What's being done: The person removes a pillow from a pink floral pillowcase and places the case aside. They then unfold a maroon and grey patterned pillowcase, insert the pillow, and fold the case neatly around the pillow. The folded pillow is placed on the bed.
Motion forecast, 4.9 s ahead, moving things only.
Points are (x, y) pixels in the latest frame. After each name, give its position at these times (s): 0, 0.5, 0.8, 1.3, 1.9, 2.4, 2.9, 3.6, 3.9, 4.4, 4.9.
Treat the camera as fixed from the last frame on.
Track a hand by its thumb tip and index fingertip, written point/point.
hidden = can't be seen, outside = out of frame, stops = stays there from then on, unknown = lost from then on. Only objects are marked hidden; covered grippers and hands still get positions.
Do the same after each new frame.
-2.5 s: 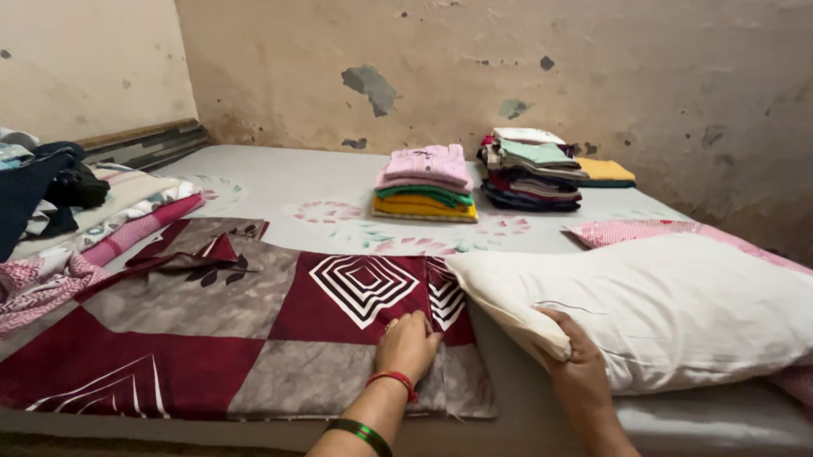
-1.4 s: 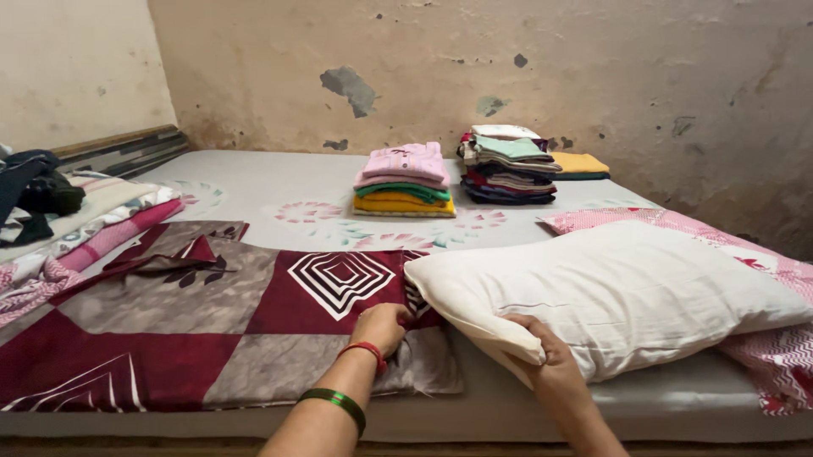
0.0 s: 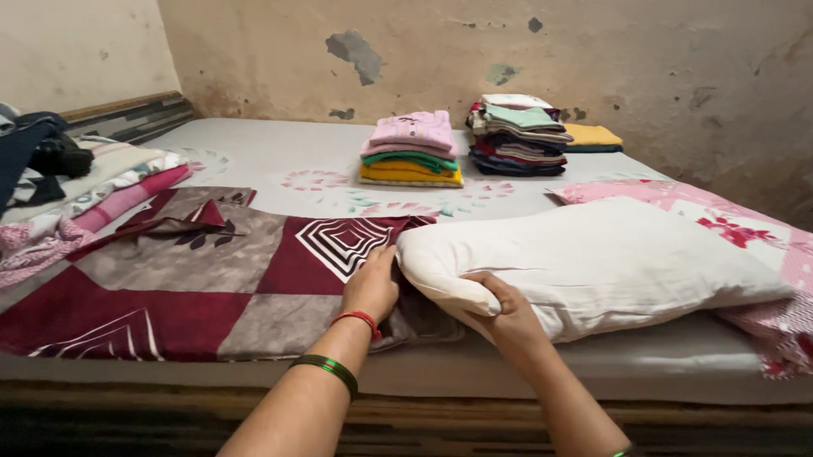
white pillow: (587, 269) (574, 262) (571, 263) (563, 261) (569, 260) (568, 257) (554, 276) (541, 284) (533, 280) (525, 272) (530, 261)
maroon and grey patterned pillowcase: (248, 286) (237, 290) (232, 289) (224, 286) (222, 276) (215, 282) (215, 276) (214, 290) (214, 282) (228, 280) (236, 269)
left hand: (385, 280)/(393, 248) (378, 280)/(396, 246) (379, 281)/(396, 248) (377, 278)/(392, 244) (397, 280)/(408, 251) (419, 328)/(422, 323) (433, 323)/(436, 323) (407, 248)/(387, 247) (398, 229)/(390, 225) (396, 218)/(394, 221) (415, 212)/(417, 217)
right hand: (459, 312)/(454, 284) (419, 296)/(417, 270) (415, 290)/(405, 262) (414, 312)/(398, 273) (398, 302)/(391, 269) (497, 319)/(468, 262) (443, 305)/(420, 282) (449, 242)/(462, 232) (444, 238)/(466, 230) (441, 234)/(462, 226) (439, 234)/(451, 219)

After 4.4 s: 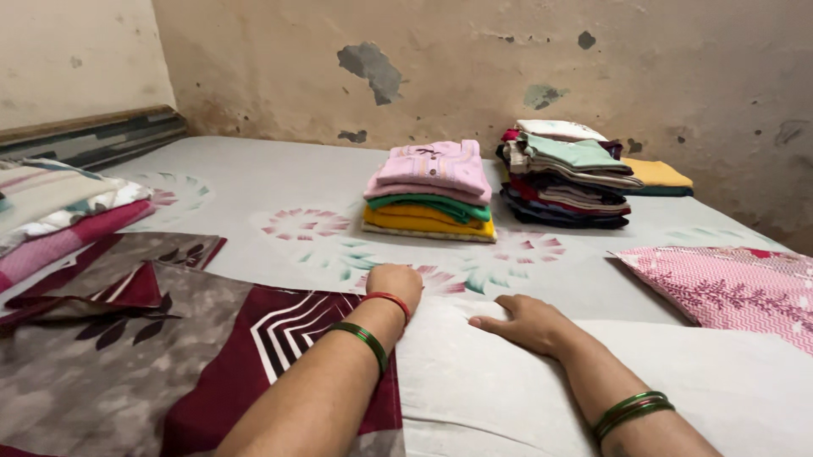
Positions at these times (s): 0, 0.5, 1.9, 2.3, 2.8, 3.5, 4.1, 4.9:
white pillow: (597, 394) (607, 381) (617, 404) (624, 400) (644, 395) (658, 423) outside outside
maroon and grey patterned pillowcase: (171, 374) (182, 363) (208, 379) (217, 375) (243, 370) (223, 422) (234, 442) (235, 393)
left hand: (410, 285)/(407, 288) (435, 282)/(438, 286) (473, 303)/(457, 300) (466, 286)/(462, 281) (542, 288)/(544, 279) (569, 421)/(552, 393) outside outside
right hand: (473, 324)/(499, 305) (471, 326)/(486, 297) (468, 320)/(479, 306) (471, 323)/(477, 298) (479, 324)/(475, 313) (502, 328)/(501, 321) outside outside/(493, 445)

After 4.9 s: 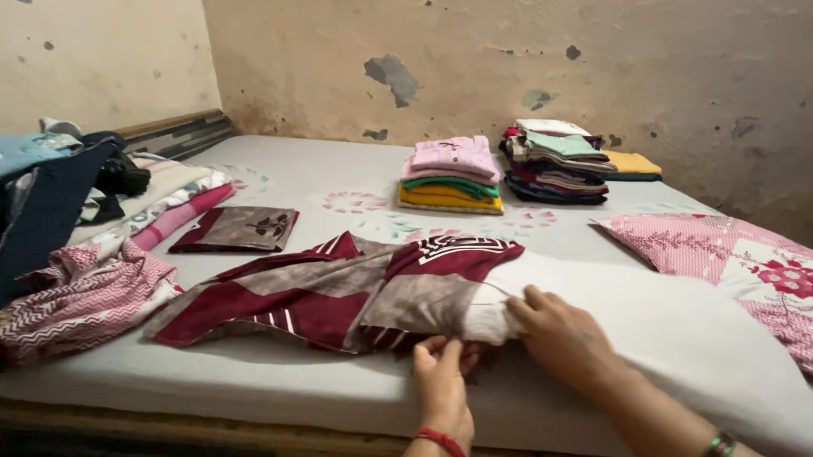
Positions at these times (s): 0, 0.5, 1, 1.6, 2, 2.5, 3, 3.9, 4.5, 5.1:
white pillow: (610, 328) (434, 366) (312, 385) (309, 382) (311, 389) (299, 396) (293, 403) (319, 396) (342, 386) (360, 392)
maroon and grey patterned pillowcase: (343, 292) (322, 271) (340, 295) (325, 295) (319, 300) (320, 309) (307, 309) (316, 308) (329, 303) (334, 321)
left hand: (456, 339)/(447, 337) (257, 293)/(295, 283) (200, 325)/(205, 309) (180, 346)/(176, 343) (178, 395)/(176, 384) (185, 325)/(193, 331) (178, 342)/(192, 329) (206, 367)/(213, 351) (227, 338)/(226, 328) (220, 451)/(207, 448)
right hand: (526, 334)/(509, 303) (298, 317)/(312, 303) (298, 355)/(296, 307) (304, 332)/(306, 320) (313, 367)/(311, 354) (244, 366)/(244, 327) (179, 370)/(177, 330) (231, 389)/(207, 369) (248, 390)/(240, 363) (285, 410)/(291, 389)

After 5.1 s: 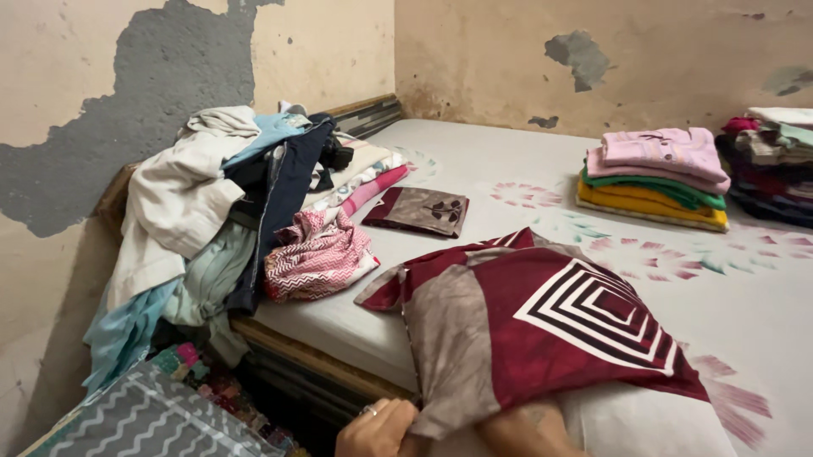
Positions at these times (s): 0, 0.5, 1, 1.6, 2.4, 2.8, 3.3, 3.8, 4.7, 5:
white pillow: (559, 406) (554, 419) (527, 411) (531, 421) (532, 415) (528, 416) (516, 409) (514, 403) (519, 402) (515, 396)
maroon and grey patterned pillowcase: (533, 324) (533, 321) (502, 316) (522, 334) (522, 329) (518, 337) (503, 333) (509, 331) (515, 327) (513, 324)
left hand: (422, 420)/(409, 413) (529, 432)/(516, 363) (609, 379)/(611, 345) (599, 392)/(626, 383) (677, 413)/(679, 348) (660, 403)/(695, 343) (609, 368)/(634, 355) (613, 374)/(643, 355) (612, 392)/(649, 379) (602, 391)/(639, 360)
right hand: (472, 398)/(477, 380) (595, 403)/(606, 385) (685, 384)/(674, 360) (684, 456)/(678, 448) (692, 361)/(676, 363) (675, 359)/(661, 368) (661, 393)/(654, 408) (656, 355)/(654, 376) (649, 301)/(650, 322) (652, 338)/(661, 360)

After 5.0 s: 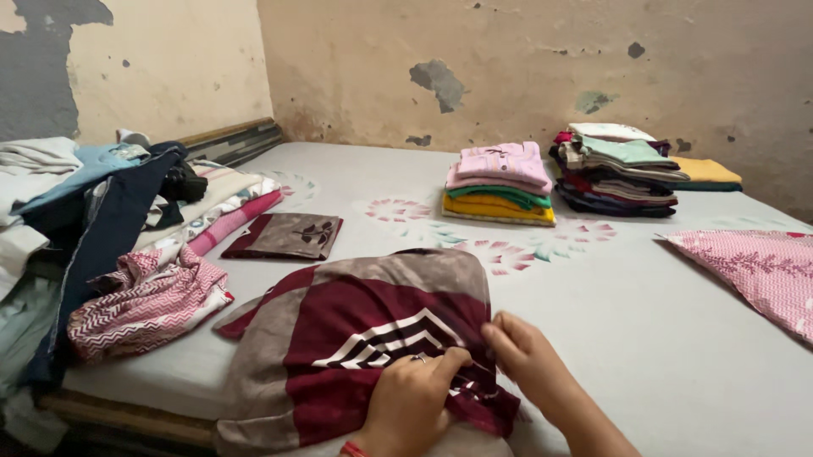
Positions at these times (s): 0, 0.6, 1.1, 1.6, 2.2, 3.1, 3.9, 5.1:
white pillow: (366, 416) (368, 416) (363, 420) (374, 421) (363, 423) (364, 418) (377, 418) (393, 398)
maroon and grey patterned pillowcase: (362, 343) (365, 343) (367, 346) (374, 347) (363, 358) (365, 353) (382, 353) (392, 341)
left hand: (440, 392)/(465, 357) (450, 369)/(463, 359) (451, 396)/(456, 387) (477, 399)/(473, 357) (476, 360)/(463, 301) (486, 366)/(465, 370) (252, 311)/(250, 300) (252, 350)/(269, 340)
right hand: (486, 331)/(495, 350) (492, 371)/(489, 385) (479, 316)/(490, 339) (487, 310)/(492, 326) (492, 362)/(501, 372) (491, 373)/(487, 382) (500, 311)/(513, 291) (269, 374)/(274, 363)

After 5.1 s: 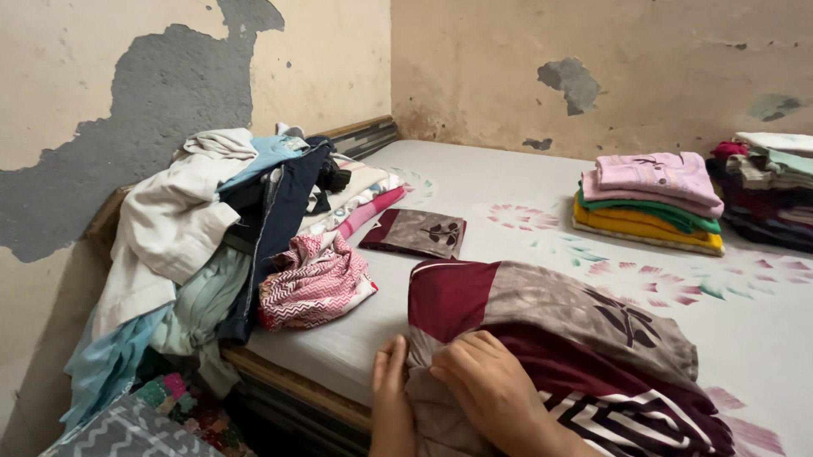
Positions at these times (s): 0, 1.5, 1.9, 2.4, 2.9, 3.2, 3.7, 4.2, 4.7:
white pillow: (553, 425) (568, 437) (565, 431) (567, 437) (558, 452) outside outside (600, 426) (592, 365)
maroon and grey patterned pillowcase: (553, 362) (560, 372) (551, 360) (554, 366) (544, 376) (559, 382) (547, 379) (595, 327) (599, 294)
left hand: (395, 342)/(407, 334) (412, 365)/(415, 392) (409, 365)/(406, 355) (416, 365)/(407, 371) (438, 367)/(403, 333) (457, 360)/(433, 310) (503, 395)/(490, 372) (487, 356)/(471, 304) (498, 292)/(501, 278)
right hand: (435, 374)/(442, 364) (450, 391)/(455, 340) (452, 430)/(448, 411) (456, 441)/(445, 422) (578, 390)/(575, 378) (571, 447)/(566, 417) (678, 420)/(684, 386) (708, 372)/(726, 311) (690, 373)/(703, 333)

